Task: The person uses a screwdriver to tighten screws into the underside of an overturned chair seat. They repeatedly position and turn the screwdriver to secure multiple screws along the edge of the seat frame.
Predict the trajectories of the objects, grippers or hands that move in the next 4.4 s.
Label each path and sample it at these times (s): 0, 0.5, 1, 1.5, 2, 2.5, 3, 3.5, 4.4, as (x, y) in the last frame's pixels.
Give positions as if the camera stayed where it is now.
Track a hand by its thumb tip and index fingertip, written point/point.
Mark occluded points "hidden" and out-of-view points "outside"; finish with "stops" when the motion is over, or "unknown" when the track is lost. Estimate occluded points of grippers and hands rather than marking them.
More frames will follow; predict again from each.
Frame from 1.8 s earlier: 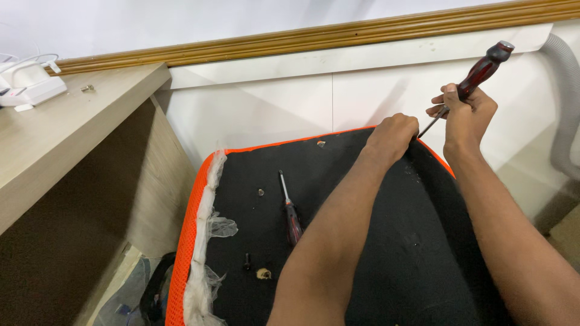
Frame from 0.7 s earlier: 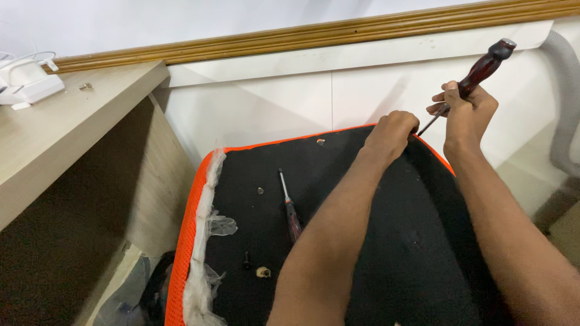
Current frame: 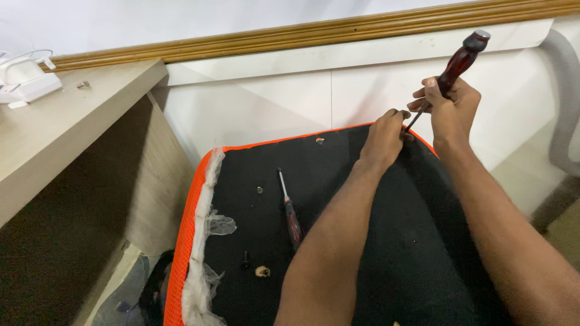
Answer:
large screwdriver with red and black handle: (447, 81) (435, 82) (432, 83) (439, 81) (438, 80) (423, 77) (422, 77) (416, 81) (399, 88)
left hand: (407, 135)/(407, 115) (407, 133)/(407, 122) (411, 134)/(406, 127) (405, 134)/(405, 128) (408, 133)/(410, 125) (404, 131)/(408, 127) (406, 133)/(407, 130) (406, 137)/(403, 130) (403, 133)/(398, 128)
right hand: (429, 81)/(423, 85) (414, 87)/(416, 88) (408, 88)/(414, 89) (431, 75)/(425, 68) (420, 76)/(421, 74) (416, 84)/(414, 73) (413, 85)/(415, 78) (405, 90)/(416, 80) (390, 98)/(401, 88)

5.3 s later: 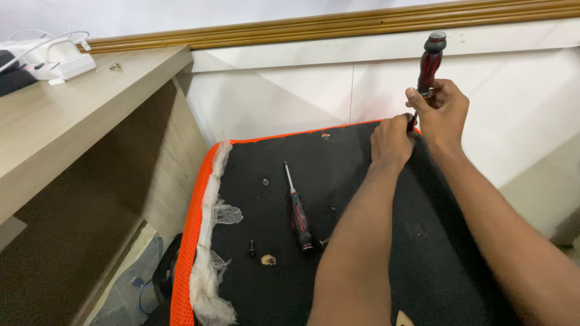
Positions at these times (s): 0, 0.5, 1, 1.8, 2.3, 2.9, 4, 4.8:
large screwdriver with red and black handle: (425, 83) (434, 81) (426, 85) (426, 90) (422, 85) (419, 84) (414, 87) (454, 92)
left hand: (410, 132)/(412, 124) (410, 134)/(413, 123) (406, 135)/(409, 126) (404, 132)/(405, 129) (406, 133)/(406, 129) (407, 134)/(406, 128) (412, 137)/(412, 133) (426, 144)/(425, 137)
right hand: (409, 90)/(420, 87) (427, 82)/(422, 78) (412, 88)/(418, 88) (405, 87)/(408, 87) (411, 89)/(410, 87) (402, 94)/(409, 97) (407, 93)/(412, 91) (444, 87)/(450, 73)

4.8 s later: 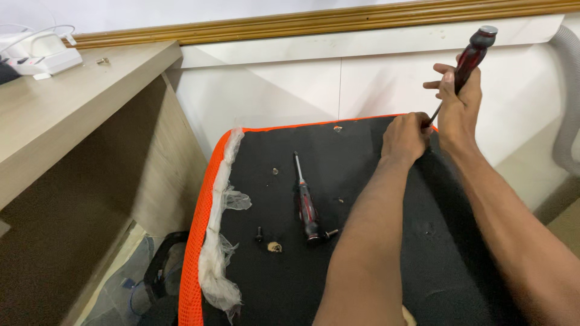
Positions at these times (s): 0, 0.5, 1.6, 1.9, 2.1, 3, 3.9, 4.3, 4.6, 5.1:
large screwdriver with red and black handle: (459, 78) (445, 80) (444, 80) (438, 73) (436, 74) (432, 74) (452, 65) (448, 74) (435, 84) (438, 80)
left hand: (430, 131)/(428, 124) (428, 125)/(432, 120) (423, 124)/(425, 121) (425, 124)/(429, 120) (424, 122)/(428, 115) (426, 119)/(428, 113) (423, 116)/(429, 111) (417, 124)/(429, 116) (422, 128)/(429, 121) (424, 128)/(421, 123)
right hand: (450, 72)/(454, 59) (426, 80)/(430, 74) (424, 84)/(435, 83) (441, 79)/(432, 78) (438, 80)/(434, 76) (424, 80)/(437, 76) (430, 78)/(454, 77) (429, 80)/(453, 79) (420, 86)/(442, 88) (425, 81)/(437, 91)

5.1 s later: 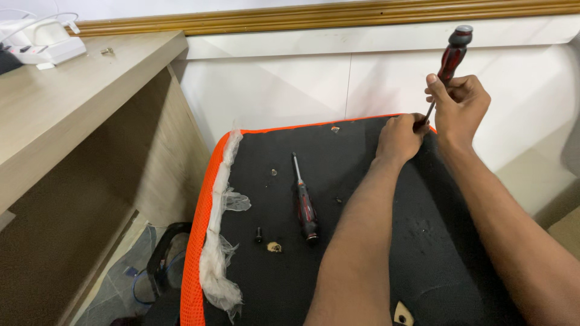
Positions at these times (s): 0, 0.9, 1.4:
large screwdriver with red and black handle: (445, 75) (442, 83) (444, 89)
left hand: (428, 124)/(426, 120) (429, 129)/(425, 126) (417, 140)/(419, 128)

